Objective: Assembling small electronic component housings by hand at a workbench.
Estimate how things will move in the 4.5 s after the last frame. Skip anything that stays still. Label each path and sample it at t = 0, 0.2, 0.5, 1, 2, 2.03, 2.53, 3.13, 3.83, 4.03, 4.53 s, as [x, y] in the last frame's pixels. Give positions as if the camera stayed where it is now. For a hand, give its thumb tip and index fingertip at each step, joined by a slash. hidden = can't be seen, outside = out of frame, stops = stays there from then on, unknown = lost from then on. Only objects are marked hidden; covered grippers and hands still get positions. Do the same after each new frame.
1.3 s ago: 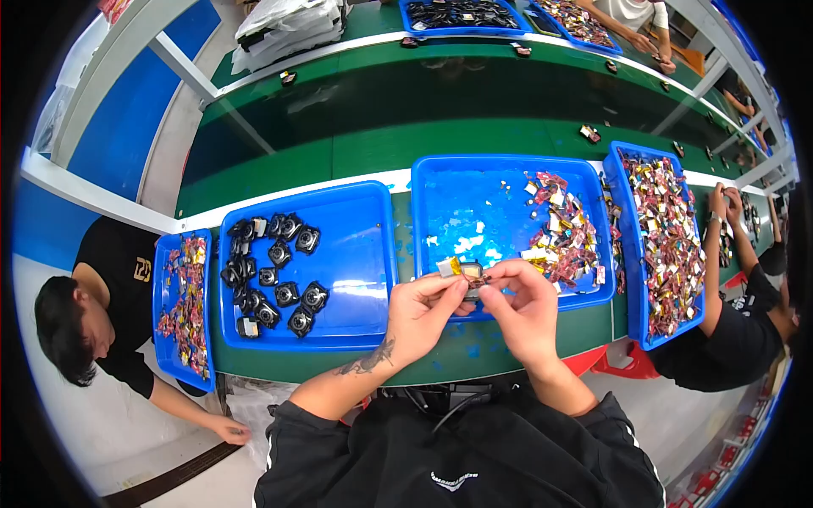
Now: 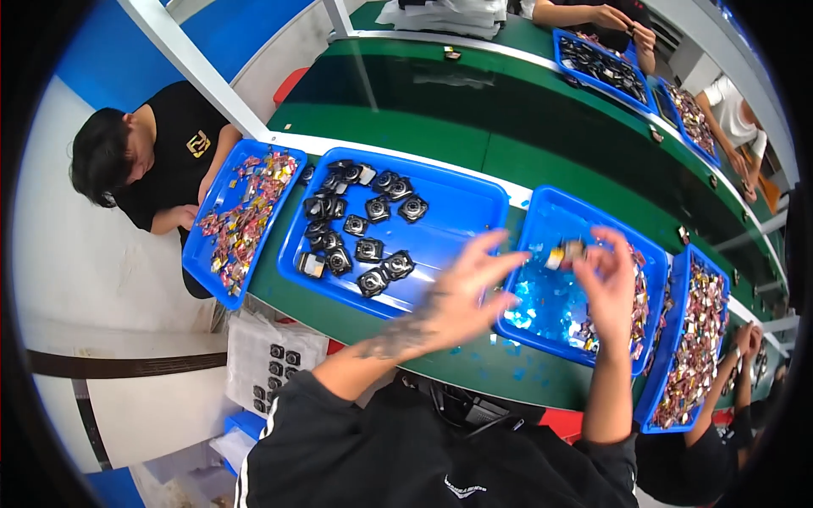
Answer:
black housing with circuit board and battery attached: [569, 253] [601, 176] [652, 204] stops
black plastic housing: [398, 265] [396, 267] [443, 266] [445, 283] [559, 278] [557, 264] [542, 285] [539, 273] [555, 272] [554, 273] [553, 280]
small red circuit board with wires and battery: hidden hidden hidden hidden [577, 309] [574, 305] [560, 312] [565, 301] [557, 297] [556, 298] [554, 303]
left hand: [495, 290]/[500, 243] [404, 275]/[399, 242] [424, 250]/[420, 213] [443, 284]/[452, 251] [550, 281]/[567, 261] [557, 290]/[578, 273] [544, 322]/[553, 311] [544, 296]/[556, 283] [539, 287]/[553, 260] [541, 289]/[552, 260] [538, 294]/[552, 268]
right hand: [575, 258]/[589, 228] [578, 187]/[592, 171] [597, 186]/[611, 177] [629, 305]/[632, 297] [600, 302]/[605, 295] [595, 303]/[601, 296] [572, 308]/[564, 311] [554, 292]/[556, 278] [550, 287]/[557, 283] [549, 286]/[555, 280] [549, 285]/[573, 286]

